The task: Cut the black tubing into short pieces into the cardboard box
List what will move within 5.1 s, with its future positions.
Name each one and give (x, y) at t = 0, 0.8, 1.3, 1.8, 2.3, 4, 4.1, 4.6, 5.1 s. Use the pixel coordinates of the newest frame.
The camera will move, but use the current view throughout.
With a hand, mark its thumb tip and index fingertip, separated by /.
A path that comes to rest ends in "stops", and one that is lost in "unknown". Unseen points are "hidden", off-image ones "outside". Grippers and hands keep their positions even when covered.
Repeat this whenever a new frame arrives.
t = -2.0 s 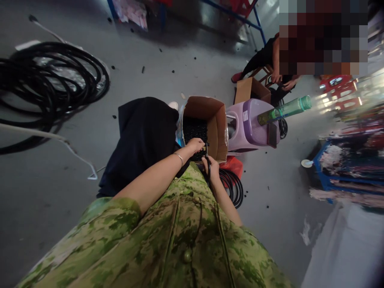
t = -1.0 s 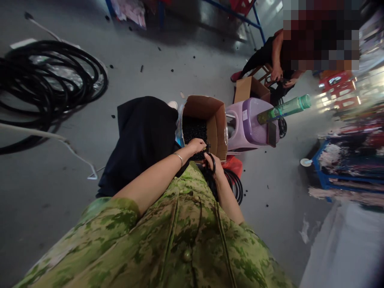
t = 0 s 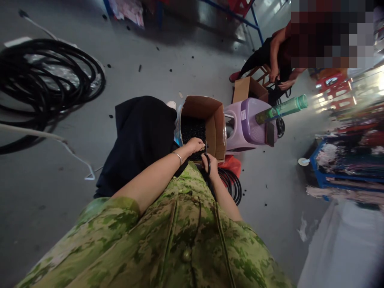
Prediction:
long black tubing: (201, 150) (200, 148) (201, 145) (201, 144) (202, 141) (205, 147) stops
left hand: (205, 146)/(204, 149) (207, 141)/(207, 143) (207, 137)/(209, 134) (208, 135)/(209, 133) (207, 134)/(207, 134) (208, 144)/(208, 148) stops
right hand: (201, 154)/(200, 158) (199, 154)/(199, 158) (199, 160)/(198, 156) (195, 164)/(197, 158) (196, 158)/(199, 153) (207, 155)/(205, 152) stops

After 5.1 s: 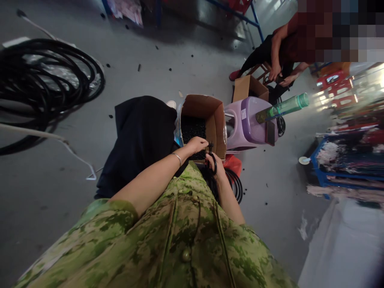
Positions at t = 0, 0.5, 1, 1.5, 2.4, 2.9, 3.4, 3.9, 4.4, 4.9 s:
black scissors: (213, 158) (213, 158) (211, 161) (208, 161) (214, 157) (215, 157) (212, 156) (208, 156) (208, 155) (207, 153)
right hand: (206, 154)/(204, 152) (206, 154)/(204, 152) (204, 158)/(203, 158) (202, 157)/(201, 159) (207, 152)/(205, 152) (208, 150)/(205, 151) (205, 151)/(204, 157) (203, 152)/(202, 153) stops

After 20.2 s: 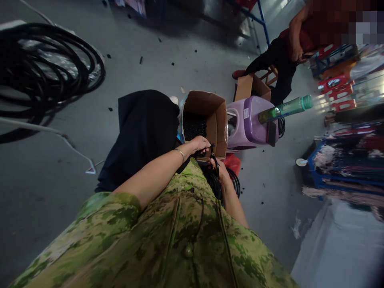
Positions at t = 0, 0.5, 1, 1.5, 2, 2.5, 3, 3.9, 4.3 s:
right hand: (210, 159)/(208, 162) (210, 160)/(208, 163) (209, 160)/(208, 163) (210, 159)/(207, 162) (210, 156)/(208, 162) (207, 160)/(208, 168) (206, 157)/(207, 165) (207, 152)/(204, 158) (209, 151)/(204, 158)

